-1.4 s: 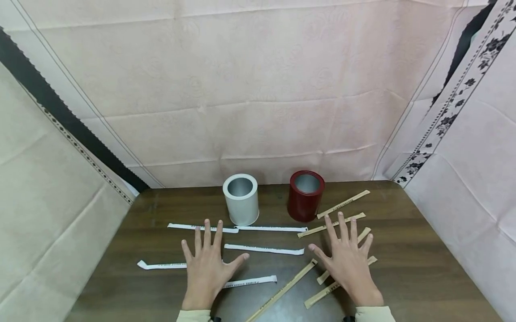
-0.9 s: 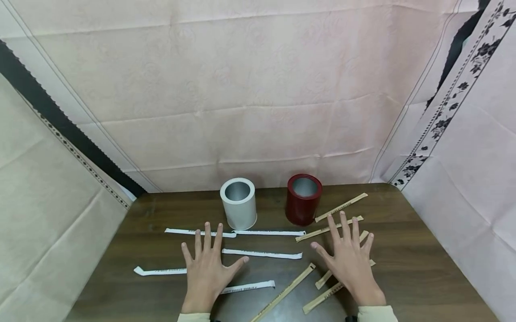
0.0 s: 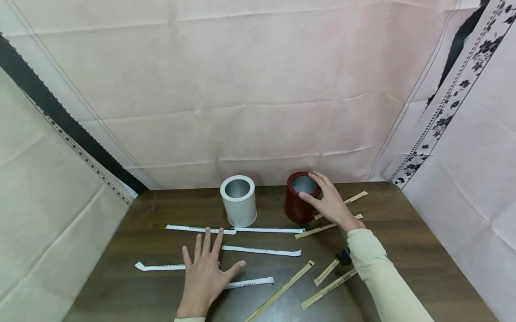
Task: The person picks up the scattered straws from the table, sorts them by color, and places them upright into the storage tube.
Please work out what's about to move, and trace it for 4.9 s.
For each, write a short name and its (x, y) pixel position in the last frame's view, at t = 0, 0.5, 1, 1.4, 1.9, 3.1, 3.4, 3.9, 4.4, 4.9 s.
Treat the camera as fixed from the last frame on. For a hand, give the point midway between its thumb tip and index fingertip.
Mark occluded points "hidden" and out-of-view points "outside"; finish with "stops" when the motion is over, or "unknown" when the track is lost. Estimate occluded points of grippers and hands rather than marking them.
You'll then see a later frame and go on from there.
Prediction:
white paper-wrapped straw: (262, 251) (262, 251) (263, 251) (262, 251) (265, 206) (312, 190) stops
white paper-wrapped straw: (269, 230) (269, 230) (269, 230) (269, 230) (269, 230) (269, 230) (269, 230) (271, 233) (273, 224) (268, 209)
left hand: (231, 245) (241, 244) (260, 248) (260, 250) (265, 207) (302, 183) (281, 204) (271, 233) (272, 224) (271, 204)

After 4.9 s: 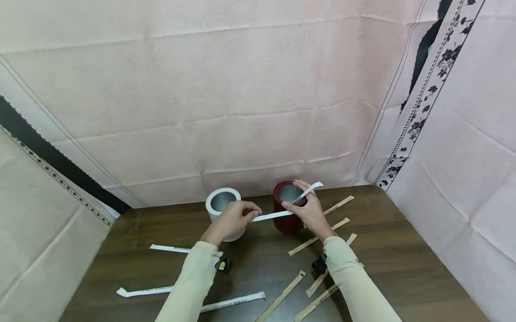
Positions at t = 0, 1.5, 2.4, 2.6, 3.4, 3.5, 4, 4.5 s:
white paper-wrapped straw: (256, 219) (281, 196) stops
white paper-wrapped straw: (160, 290) (160, 290) (160, 290) (166, 285) (207, 246) (222, 234) (271, 183) (289, 186)
left hand: (259, 214) (274, 187) (187, 266) (181, 282) (220, 241) (229, 231) (271, 177) (285, 175)

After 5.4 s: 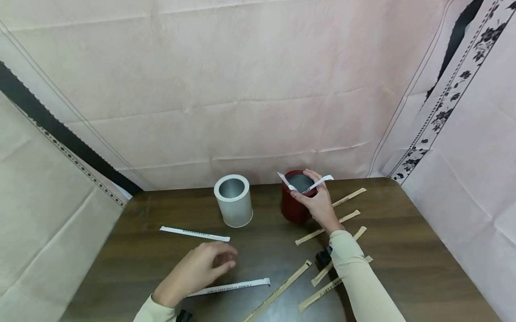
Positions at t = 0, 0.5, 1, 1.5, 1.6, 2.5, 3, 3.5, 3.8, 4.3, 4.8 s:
white paper-wrapped straw: (226, 288) (227, 289) (232, 274) (248, 203) (253, 180) (289, 182) stops
white paper-wrapped straw: (195, 234) (195, 234) (195, 234) (195, 234) (195, 234) (195, 234) (195, 234) (191, 237) (198, 242) (216, 215) (259, 161)
left hand: (236, 260) (228, 289) (231, 276) (250, 207) (257, 183) (285, 157) (216, 187) (200, 238) (203, 241) (221, 213) (259, 156)

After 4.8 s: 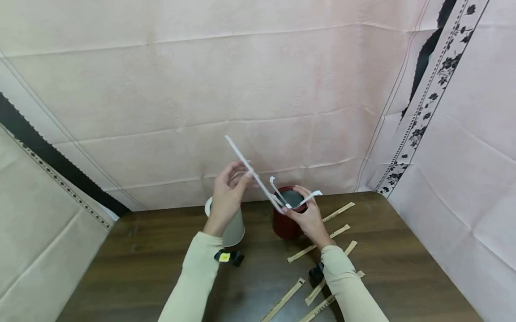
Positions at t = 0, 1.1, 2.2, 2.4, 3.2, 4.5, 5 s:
white paper-wrapped straw: (254, 174) (269, 180) (275, 190) (281, 196) stops
left hand: (252, 171) (266, 173) (258, 166) (269, 171) (225, 194) (222, 211) (222, 212)

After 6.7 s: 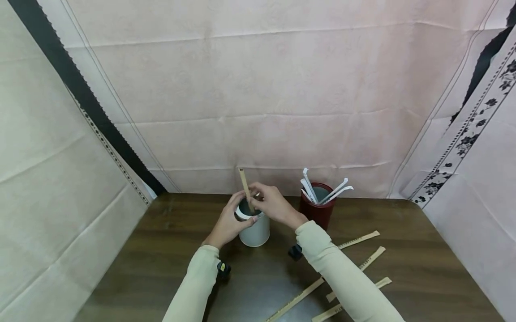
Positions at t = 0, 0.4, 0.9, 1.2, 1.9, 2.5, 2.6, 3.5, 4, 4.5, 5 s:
brown paper-wrapped straw: (348, 244) (348, 244) (348, 244) (362, 257) (360, 246) (302, 194) (295, 183) (248, 196) (237, 206) stops
brown paper-wrapped straw: (293, 303) (293, 303) (293, 303) (293, 303) (293, 303) (293, 303) (293, 303) (293, 303) (293, 303) (291, 295) (285, 272)
right hand: (246, 192) (285, 194) (349, 228) (349, 247) (353, 246) (298, 196) (291, 185) (244, 198) (267, 211) (288, 286) (288, 272)

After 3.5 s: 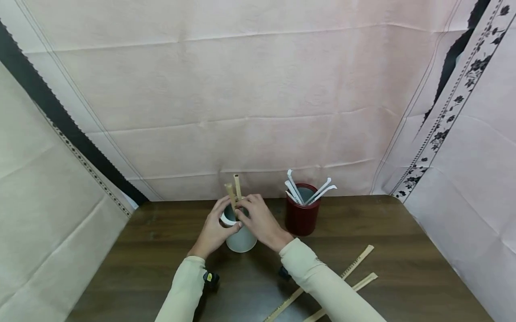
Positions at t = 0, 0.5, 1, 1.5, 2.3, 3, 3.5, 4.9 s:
brown paper-wrapped straw: (235, 207) (225, 218) stops
brown paper-wrapped straw: (279, 310) (279, 310) (289, 306) (281, 283) (267, 175) (247, 215) stops
brown paper-wrapped straw: (347, 274) (347, 274) (347, 274) (347, 274) (347, 274) (347, 274) (347, 274) (317, 195)
right hand: (232, 210) (257, 221) (285, 298) (284, 284) (260, 183) (251, 215) (330, 238) (303, 210)

